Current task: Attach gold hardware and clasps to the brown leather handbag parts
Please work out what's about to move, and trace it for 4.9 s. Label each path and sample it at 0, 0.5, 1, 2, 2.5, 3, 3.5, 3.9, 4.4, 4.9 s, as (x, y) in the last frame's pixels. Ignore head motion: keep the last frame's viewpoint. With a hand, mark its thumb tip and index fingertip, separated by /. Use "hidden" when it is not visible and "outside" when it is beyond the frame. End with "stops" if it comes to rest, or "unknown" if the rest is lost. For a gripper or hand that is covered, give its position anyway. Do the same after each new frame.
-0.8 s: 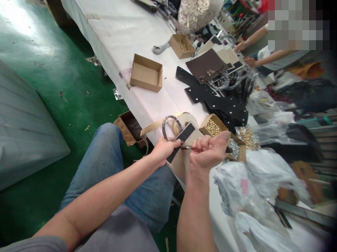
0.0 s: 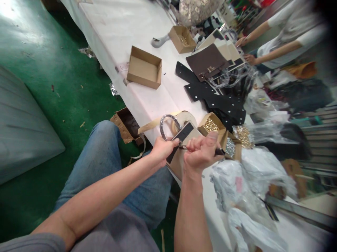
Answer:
brown and beige handbag panel with handle: (181, 153) (178, 152) (184, 155) (186, 155) (187, 155) (181, 152) (181, 151) (182, 152) (191, 150) (187, 150)
black-handled metal pliers: (192, 148) (189, 148) (198, 154) (201, 150) (202, 151) (196, 149) (195, 146) (198, 147) (210, 147) (207, 143)
left hand: (183, 140)/(181, 141) (182, 140)/(182, 140) (181, 141)/(179, 141) (191, 140)/(190, 141) (188, 137)/(191, 141) (181, 135)/(181, 141) (181, 136)/(181, 136) (182, 137)/(182, 138) (190, 132)/(190, 134) (186, 142)/(186, 140)
right hand: (216, 132)/(204, 152) (206, 130)/(197, 150) (245, 148)/(219, 160) (248, 137)/(223, 151) (245, 138)/(221, 153) (238, 141)/(211, 153) (234, 140)/(210, 153) (237, 135)/(215, 151) (261, 139)/(233, 152) (256, 136)/(227, 147)

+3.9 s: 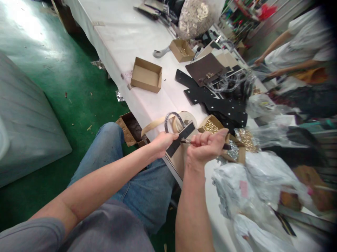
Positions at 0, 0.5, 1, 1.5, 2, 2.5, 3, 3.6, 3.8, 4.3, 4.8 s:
brown and beige handbag panel with handle: (181, 149) (189, 147) (186, 147) (181, 146) (182, 145) (185, 146) (192, 152) (203, 163) (222, 170) (218, 201) (231, 251)
black-handled metal pliers: (194, 142) (206, 142) (203, 137) (196, 135) (197, 135) (203, 140) (222, 143) (221, 170) (223, 179) stops
left hand: (181, 135)/(181, 135) (188, 129)/(189, 132) (185, 139)/(184, 138) (184, 136)/(182, 135) (186, 136)/(184, 135) (182, 138)/(183, 137) (186, 137)/(186, 138) (198, 155)/(194, 144) (208, 170)/(200, 145) (200, 213)/(223, 200) (175, 220)/(219, 220)
right hand: (229, 128)/(211, 145) (252, 132)/(228, 147) (246, 128)/(221, 141) (232, 123)/(211, 138) (226, 118)/(209, 137) (244, 130)/(221, 144) (273, 123)/(241, 142) (217, 168)/(218, 165) (234, 171)/(238, 164) (238, 212)/(241, 180) unknown

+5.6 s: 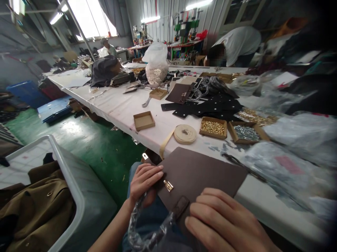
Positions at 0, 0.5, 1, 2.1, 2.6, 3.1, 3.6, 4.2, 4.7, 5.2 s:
brown and beige handbag panel with handle: (197, 182) (195, 196) (178, 201) (183, 203) (181, 199) (178, 198) (173, 178) (179, 196) (170, 200) (169, 202)

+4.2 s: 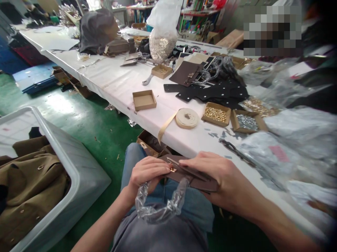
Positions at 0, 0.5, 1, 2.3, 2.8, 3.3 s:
brown and beige handbag panel with handle: (185, 176) (175, 180) (172, 182) (178, 153) (175, 159) (172, 166)
left hand: (167, 175)/(174, 172) (167, 179)/(170, 178) (175, 175)/(172, 169) (183, 163)/(180, 163) unknown
right hand: (191, 178)/(179, 166) (184, 185)/(173, 174) (185, 169)/(180, 145) unknown

